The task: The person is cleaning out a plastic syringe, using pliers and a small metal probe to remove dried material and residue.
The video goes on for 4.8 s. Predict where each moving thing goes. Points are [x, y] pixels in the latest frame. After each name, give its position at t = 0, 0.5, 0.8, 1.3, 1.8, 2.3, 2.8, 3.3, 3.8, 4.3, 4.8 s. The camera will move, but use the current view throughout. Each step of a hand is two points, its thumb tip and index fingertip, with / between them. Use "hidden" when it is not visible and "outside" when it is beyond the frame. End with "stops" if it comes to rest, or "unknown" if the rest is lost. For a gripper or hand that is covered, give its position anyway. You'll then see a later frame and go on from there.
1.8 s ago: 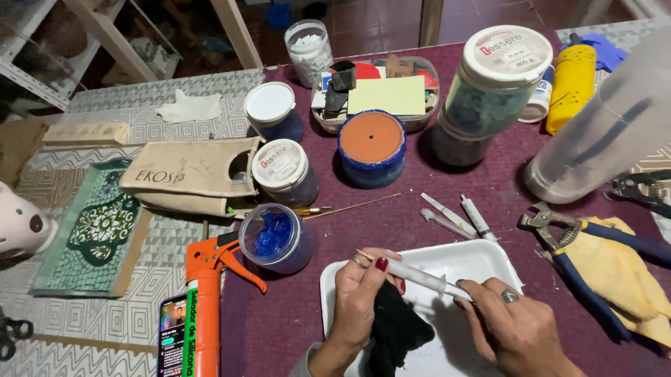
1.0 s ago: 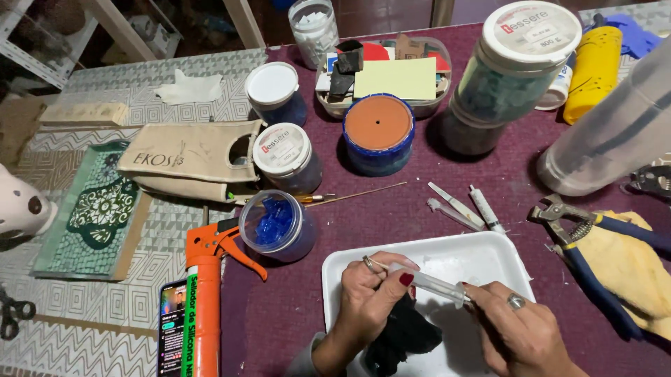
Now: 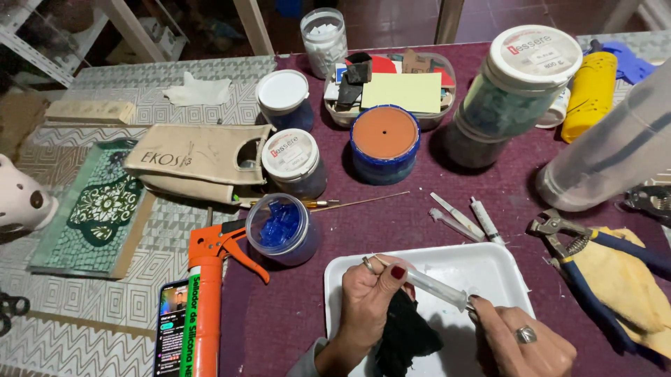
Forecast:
translucent plastic syringe barrel: [433, 286] [431, 288] [429, 302] [427, 305] [421, 300] [416, 291] [421, 281] [427, 294] [423, 309] [426, 303] [424, 287]
black cloth rag: [405, 333] [404, 336] [395, 340] [390, 338] [387, 334] [388, 333] [393, 331] [391, 337] [383, 341] [387, 343] [399, 336]
metal tweezers: [472, 307] [466, 308] [462, 324] [463, 328] [462, 325] [461, 315] [472, 302] [463, 313] [459, 329] [463, 321] [462, 309]
left hand: [402, 271]/[411, 275] [409, 279]/[417, 279] [409, 284]/[416, 289] [404, 279]/[414, 287] [396, 273]/[407, 280] [391, 270]/[403, 275] [390, 265]/[399, 268] [405, 280]/[412, 287] [399, 288]/[411, 294] [401, 281]/[413, 286] [400, 274]/[409, 276]
right hand: [482, 309]/[477, 297] [480, 332]/[467, 300] [466, 331]/[466, 347] [466, 337]/[470, 364] [467, 337]/[468, 358] [470, 326]/[460, 337] [487, 308]/[478, 291] [472, 331]/[459, 304] [458, 334]/[461, 364] [481, 342]/[469, 336] [476, 319]/[469, 297]

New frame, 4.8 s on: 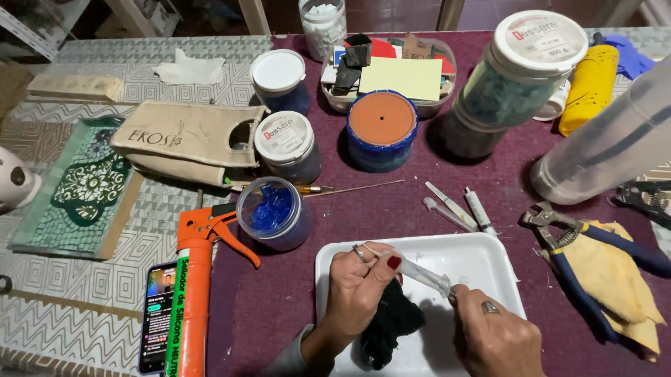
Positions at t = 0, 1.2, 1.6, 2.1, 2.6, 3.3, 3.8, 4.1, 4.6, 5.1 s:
translucent plastic syringe barrel: [419, 273] [405, 287] [410, 268] [421, 276] [423, 284] [424, 276] [410, 278] [409, 278] [403, 270] [403, 271]
black cloth rag: [392, 322] [374, 324] [384, 313] [393, 316] [397, 324] [399, 334] [413, 340] [412, 340] [404, 329] [395, 327]
metal tweezers: [454, 296] [444, 326] [458, 292] [457, 299] [457, 304] [462, 301] [450, 303] [452, 306] [448, 301] [446, 300]
left hand: [395, 259]/[404, 262] [383, 262]/[400, 267] [383, 254]/[396, 252] [400, 265]/[409, 263] [403, 271]/[414, 269] [417, 292]/[424, 269] [422, 288]/[435, 285] [424, 289]/[432, 287] [416, 278]/[427, 284] [392, 262]/[422, 282]
right hand: [467, 307]/[462, 286] [448, 325]/[450, 352] [467, 300]/[460, 277] [463, 307]/[455, 285] [462, 305]/[457, 300] [465, 310]/[456, 310] [451, 309]/[440, 309] stops

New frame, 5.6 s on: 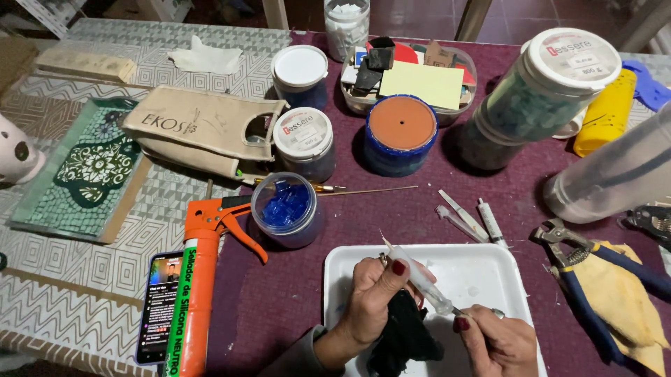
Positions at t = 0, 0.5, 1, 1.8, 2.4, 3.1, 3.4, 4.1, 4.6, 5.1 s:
translucent plastic syringe barrel: [419, 280] [415, 276] [412, 273] [402, 266] [395, 252] [426, 272] [432, 278] [438, 285] [432, 284] [430, 283]
black cloth rag: [405, 332] [403, 325] [400, 323] [388, 322] [395, 313] [411, 330] [410, 335] [410, 330] [404, 325] [402, 325]
metal tweezers: [459, 313] [458, 310] [457, 308] [455, 310] [462, 298] [471, 302] [469, 306] [472, 313] stops
left hand: [402, 262]/[431, 283] [395, 255]/[416, 265] [390, 253]/[412, 261] [384, 240]/[408, 260] [383, 243]/[398, 243] [415, 268]/[424, 268] [421, 272]/[428, 277] [414, 263]/[425, 271] [407, 261]/[416, 269] [404, 258]/[412, 268]
right hand: [460, 322]/[454, 328] [462, 320]/[456, 326] [460, 319]/[455, 326] [468, 327]/[462, 335] [477, 316]/[474, 305] [477, 306]/[479, 295] [474, 312]/[472, 295] [481, 318]/[478, 322] [480, 319]/[475, 323] [476, 322]/[473, 324]

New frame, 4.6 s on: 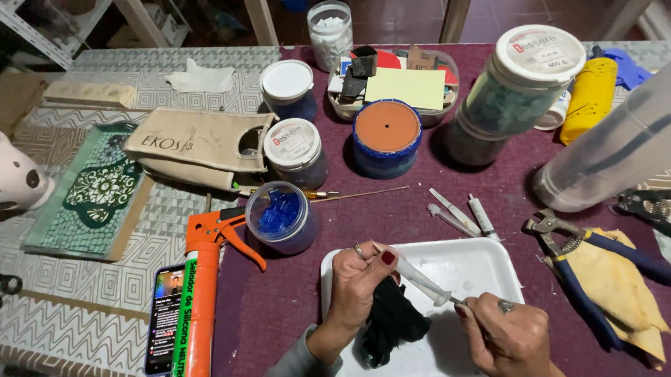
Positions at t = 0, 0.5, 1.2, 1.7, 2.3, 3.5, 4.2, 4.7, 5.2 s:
translucent plastic syringe barrel: [417, 276] [415, 276] [411, 276] [410, 276] [407, 274] [403, 271] [399, 265] [394, 263] [399, 268]
black cloth rag: [393, 318] [391, 318] [386, 318] [386, 316] [383, 313] [381, 311] [381, 307] [377, 306] [375, 314]
left hand: [392, 257]/[402, 264] [389, 254]/[398, 263] [385, 252]/[395, 262] [383, 251]/[392, 261] [381, 248]/[390, 259] [376, 245]/[385, 256] [373, 243]/[380, 249] [369, 239]/[375, 250] [377, 237]/[384, 253]

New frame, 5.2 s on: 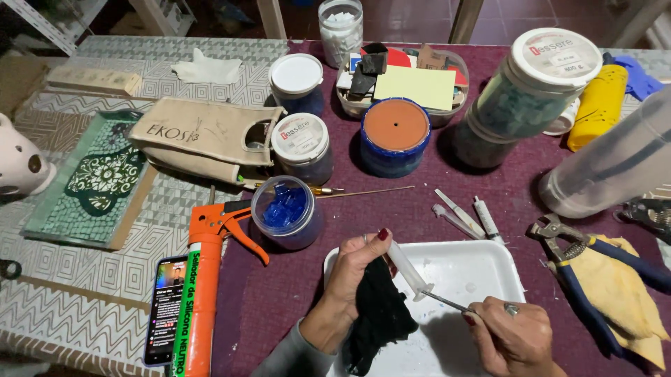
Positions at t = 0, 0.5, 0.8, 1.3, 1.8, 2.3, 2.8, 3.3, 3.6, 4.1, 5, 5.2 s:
translucent plastic syringe barrel: [405, 267] [412, 267] [409, 262] [390, 248] [403, 255] [431, 276] [426, 271] [423, 271] [427, 277] [425, 280] [413, 274] [403, 267]
black cloth rag: [379, 312] [376, 318] [380, 311] [377, 299] [386, 304] [404, 323] [396, 314] [397, 318] [405, 319] [401, 320] [389, 312] [383, 306]
metal tweezers: [456, 306] [459, 300] [479, 285] [479, 272] [465, 287] [466, 299] [460, 299] [460, 296] [458, 303] [456, 310] [450, 307] [449, 302]
left hand: [384, 235]/[390, 252] [396, 240]/[398, 265] [387, 234]/[394, 246] [363, 234]/[376, 233] [379, 239]/[391, 239] [409, 259]/[416, 269] [401, 252]/[412, 253] [399, 254]/[413, 255] [407, 261]/[421, 260] [403, 261]/[417, 264] [390, 251]/[398, 259] [379, 244]/[393, 248]
right hand: [473, 315]/[469, 320] [473, 314]/[463, 311] [492, 304]/[483, 313] [491, 283]/[490, 270] [480, 302]/[478, 287] [470, 303]/[468, 297] [467, 309]/[469, 331] [464, 312]/[454, 294] [458, 312]/[448, 302] [454, 316]/[451, 337] [455, 317]/[454, 341] [458, 316]/[457, 338]

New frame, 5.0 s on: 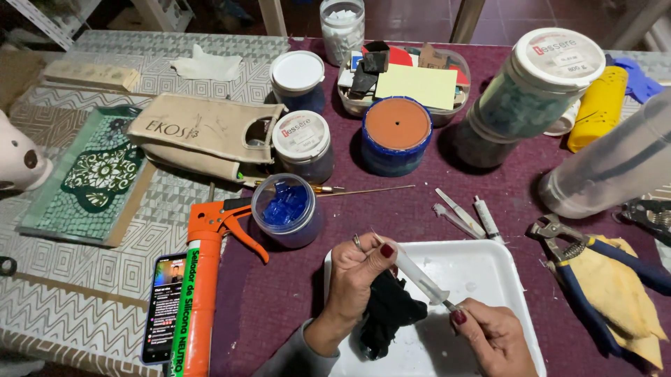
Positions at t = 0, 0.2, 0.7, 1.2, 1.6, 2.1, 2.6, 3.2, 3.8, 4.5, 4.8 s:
translucent plastic syringe barrel: [415, 273] [405, 266] [394, 250] [427, 269] [428, 269] [431, 275] [423, 273] [418, 272] [428, 270] [422, 272] [424, 278]
black cloth rag: [391, 311] [385, 305] [382, 297] [398, 314] [401, 315] [405, 318] [396, 316] [394, 312] [398, 315] [398, 312] [393, 314]
metal tweezers: [452, 307] [450, 301] [462, 291] [471, 296] [468, 295] [460, 299] [456, 297] [458, 302] [465, 295] [449, 299] [450, 304]
left hand: [393, 250]/[401, 258] [382, 243]/[395, 247] [369, 229]/[378, 239] [403, 251]/[406, 257] [405, 252]/[411, 258] [415, 260]/[422, 264] [405, 254]/[411, 259] [400, 250]/[405, 262] [403, 249]/[407, 261] [408, 257]/[412, 260] [410, 260]/[412, 268]
right hand: [457, 317]/[456, 340] [459, 315]/[458, 338] [479, 303]/[475, 293] [472, 302]/[479, 279] [472, 307]/[471, 287] [464, 313]/[454, 297] [471, 319]/[461, 306] [477, 328]/[467, 303] [472, 301]/[474, 288] [458, 316]/[453, 322] [455, 316]/[450, 335]

